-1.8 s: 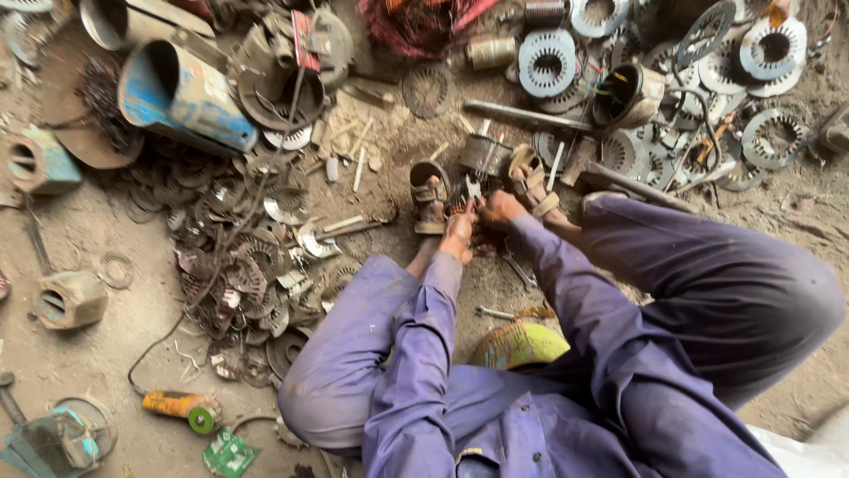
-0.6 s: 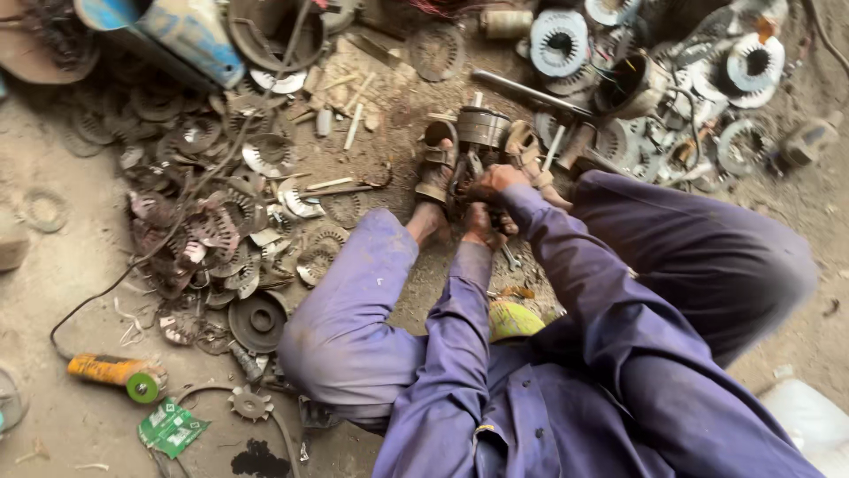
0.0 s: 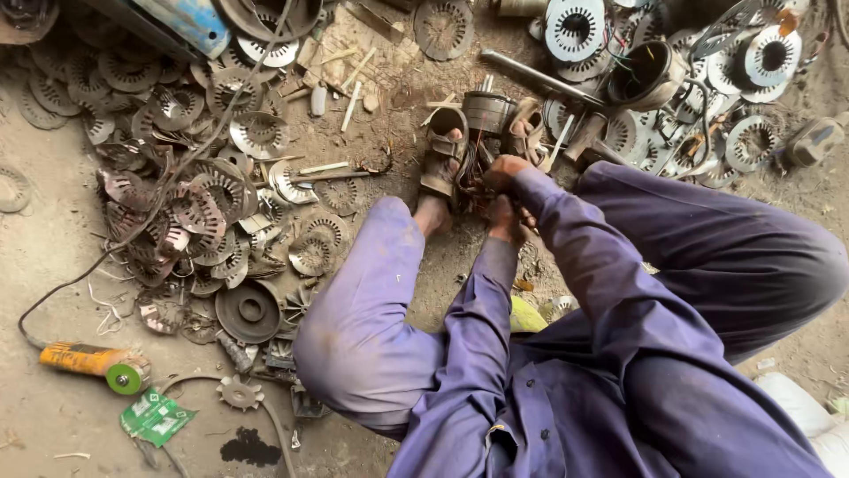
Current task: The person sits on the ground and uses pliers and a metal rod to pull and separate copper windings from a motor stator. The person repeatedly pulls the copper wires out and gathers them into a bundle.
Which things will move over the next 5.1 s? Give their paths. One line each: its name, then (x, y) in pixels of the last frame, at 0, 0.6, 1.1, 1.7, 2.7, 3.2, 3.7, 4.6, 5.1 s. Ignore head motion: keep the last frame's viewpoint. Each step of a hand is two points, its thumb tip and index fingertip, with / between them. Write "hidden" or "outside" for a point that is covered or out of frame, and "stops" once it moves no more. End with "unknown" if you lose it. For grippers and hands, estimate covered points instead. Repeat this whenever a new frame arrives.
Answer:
red-handled pliers: (488, 173) (507, 208) (420, 243) (403, 254) (491, 191) (479, 169) (482, 158) (489, 222) (346, 232)
small orange copper wire bundle: hidden hidden hidden hidden hidden hidden hidden (510, 178) (587, 139)
left hand: (511, 174)/(529, 172) (524, 243)/(535, 250) (458, 277)/(446, 246) (446, 300)/(441, 256) (503, 223)/(499, 204) (493, 194)/(498, 197) (504, 182)/(516, 171) (497, 266)/(491, 214) (368, 290)/(346, 195)
right hand: (479, 179)/(490, 182) (503, 209)/(519, 208) (471, 127)/(477, 144) (478, 141)/(484, 157) (496, 189)/(496, 187) (486, 161)/(487, 162) (470, 173)/(480, 175) (513, 184)/(519, 167) (583, 137)/(571, 149)

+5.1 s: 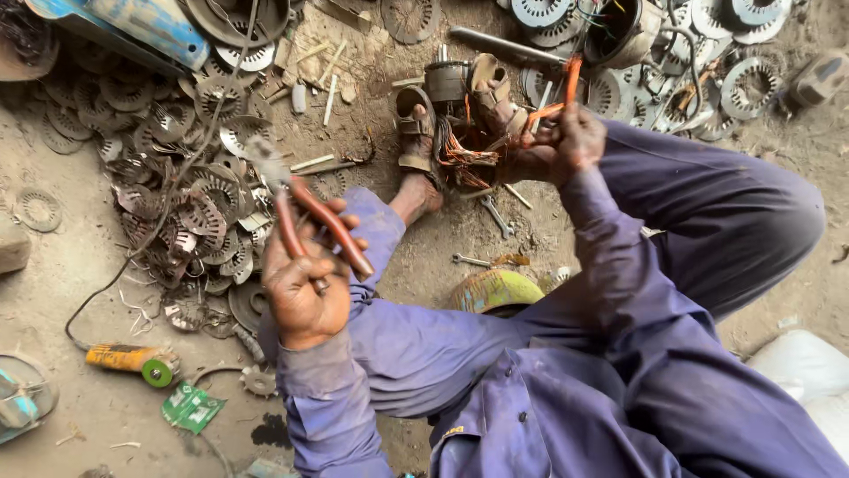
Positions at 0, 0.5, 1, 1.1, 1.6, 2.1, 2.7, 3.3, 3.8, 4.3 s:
red-handled pliers: (299, 210) (308, 215) (297, 224) (296, 218) (300, 228) (310, 213) (315, 210) (287, 219) (298, 218) (308, 228)
motor stator with copper windings: (448, 85) (448, 85) (448, 85) (448, 85) (448, 85) (448, 85) (448, 85) (434, 102) (442, 107) (450, 103)
small orange copper wire bundle: (560, 101) (587, 37) outside outside hidden hidden hidden hidden hidden hidden
left hand: (323, 262)/(297, 175) (336, 273)/(310, 186) (326, 276)/(297, 194) (323, 279)/(297, 199) (326, 292)/(301, 201) (342, 281)/(311, 184) (348, 279)/(318, 181) (330, 291)/(295, 194) (326, 286)/(298, 188) (327, 305)/(311, 202)
right hand: (557, 100)/(547, 114) (606, 18)/(585, 29) unknown

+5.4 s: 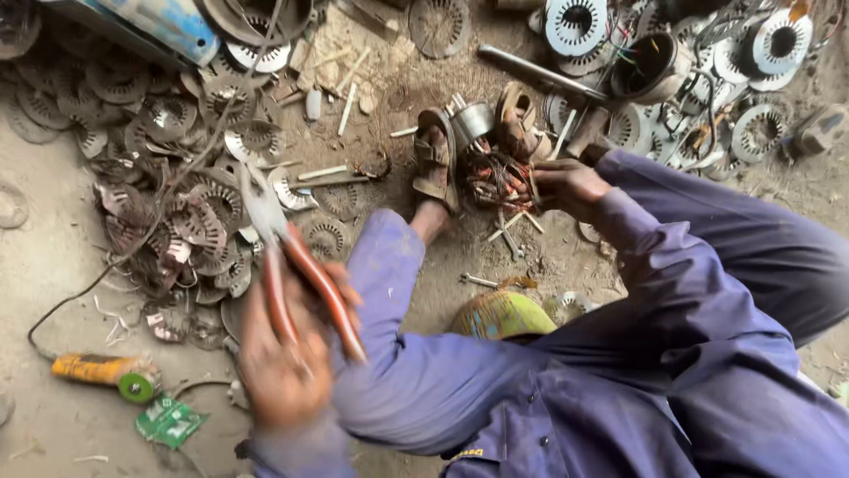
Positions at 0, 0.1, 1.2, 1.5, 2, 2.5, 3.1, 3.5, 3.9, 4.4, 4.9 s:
red-handled pliers: (288, 260) (269, 230) hidden hidden hidden hidden hidden hidden hidden hidden hidden
dark copper coil with white sleeves: hidden hidden hidden hidden hidden (548, 133) (503, 100) (493, 72) (465, 87) (502, 128) (519, 129)
left hand: (312, 332)/(295, 247) (290, 296)/(286, 244) (477, 94)/(478, 89) (496, 71)/(495, 62) (449, 103)/(451, 94) (509, 128)/(530, 110) (493, 71)/(500, 52) (491, 59)/(497, 57) (478, 79)/(478, 72) (503, 101)/(498, 82) (525, 111)/(505, 103)
right hand: (533, 179)/(525, 176) (544, 179)/(530, 165) (462, 98)/(457, 100) (466, 100)/(458, 107) (452, 145)/(454, 128) (571, 126)/(558, 139) (568, 48)/(567, 67) (514, 77)/(525, 70) (474, 93)/(487, 98) (502, 122)/(493, 127) (521, 153)/(516, 151)

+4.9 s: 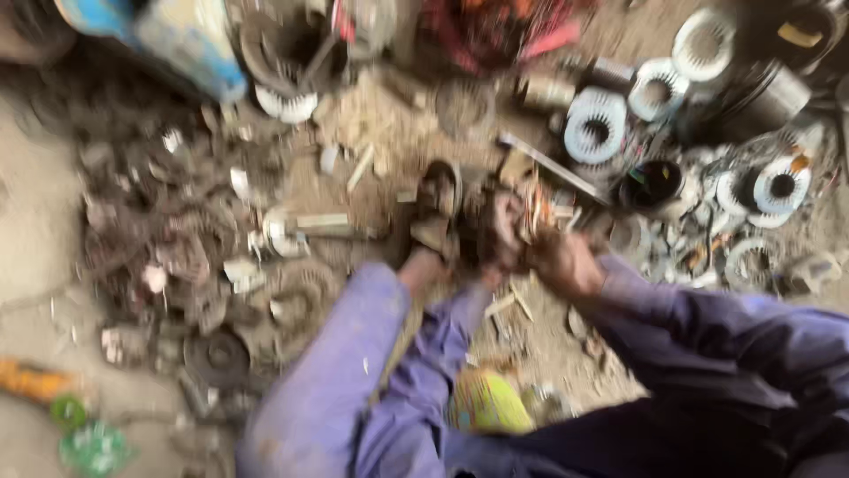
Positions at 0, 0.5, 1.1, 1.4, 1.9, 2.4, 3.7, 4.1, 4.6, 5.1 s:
dark copper coil with white sleeves: (524, 226) (538, 222) (449, 177) (438, 176) (436, 181) (443, 197) (453, 181) (481, 193) (590, 161) (628, 237)
left hand: (533, 211)/(515, 197) (509, 214)/(517, 202) (428, 164)/(447, 175) (423, 167)/(433, 164) (402, 175)/(424, 181) (415, 190)/(431, 183) (422, 142)/(424, 161) (468, 163)/(451, 172) (660, 140)/(596, 169) unknown
right hand: (522, 251)/(518, 246) (569, 182)/(560, 196) outside (488, 124)/(486, 123) (445, 201)/(450, 188) (452, 224)/(452, 215) (486, 218)/(487, 161) (476, 222)/(482, 216) (554, 181)/(569, 186) outside

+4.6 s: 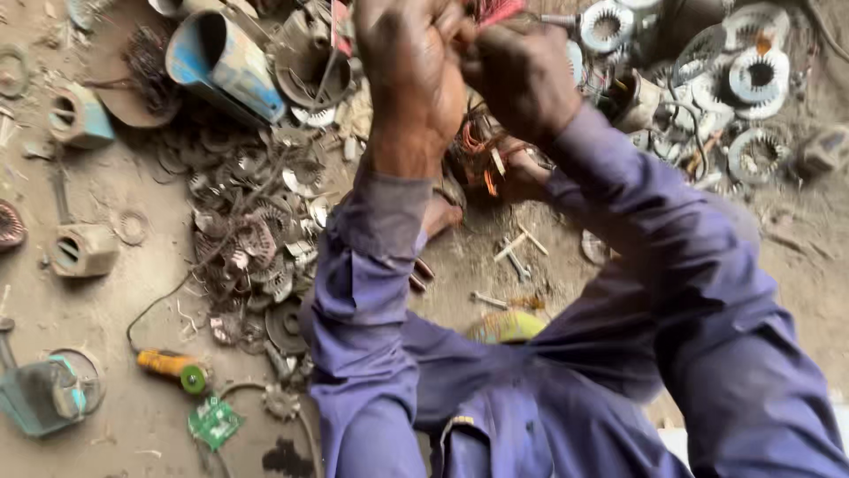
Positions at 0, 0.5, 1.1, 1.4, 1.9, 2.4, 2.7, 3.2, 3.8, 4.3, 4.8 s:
dark copper coil with white sleeves: (462, 33) (500, 73) (547, 122) (535, 150) (552, 129) (532, 145) (522, 148) (521, 166) (538, 107) (538, 106) (540, 113)
left hand: outside/(423, 7) outside (485, 158)/(492, 139) (490, 176)/(491, 165) (468, 129)/(465, 122) (497, 161)/(501, 146) (498, 174)/(498, 180) (444, 130)/(440, 137) (463, 111)/(464, 102) (473, 119)/(468, 95) (448, 128)/(465, 123)
right hand: (476, 78)/(488, 79) outside (595, 58)/(530, 83) (570, 114)/(508, 125) (571, 134)/(546, 160) (547, 160)/(545, 193) (547, 165)/(550, 184) (543, 210)/(535, 192) (580, 120)/(558, 140) (565, 100)/(553, 130) (568, 104)/(551, 134)

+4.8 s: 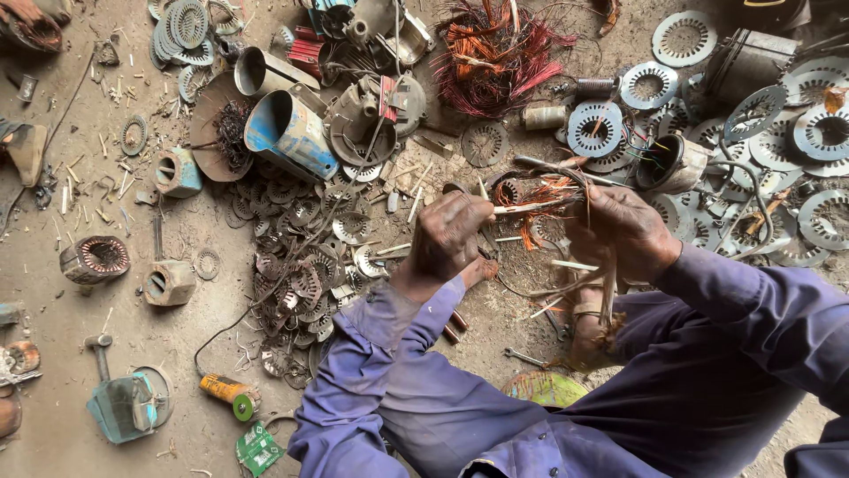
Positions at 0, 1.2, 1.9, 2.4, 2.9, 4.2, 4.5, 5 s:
dark copper coil with white sleeves: (564, 199) (572, 209) (570, 180) (547, 161) (406, 218) (449, 264) (451, 266) (430, 250)
metal hammer: (669, 247) (669, 247) (669, 247) (669, 247) (669, 247) (485, 247) (479, 251) (486, 239)
left hand: (473, 211)/(489, 208) (517, 236)/(516, 246) (498, 207)/(485, 188) (530, 197)/(521, 171) (385, 213)/(390, 214) (448, 278)/(446, 280) (450, 280)/(445, 279) (438, 268)/(434, 268)
right hand: (594, 189)/(577, 217) (578, 256)/(603, 252) (579, 195)/(597, 209) (534, 219)/(535, 192) (674, 238)/(696, 214) (505, 262)/(512, 260) (501, 267)/(504, 265) (504, 261)/(521, 266)

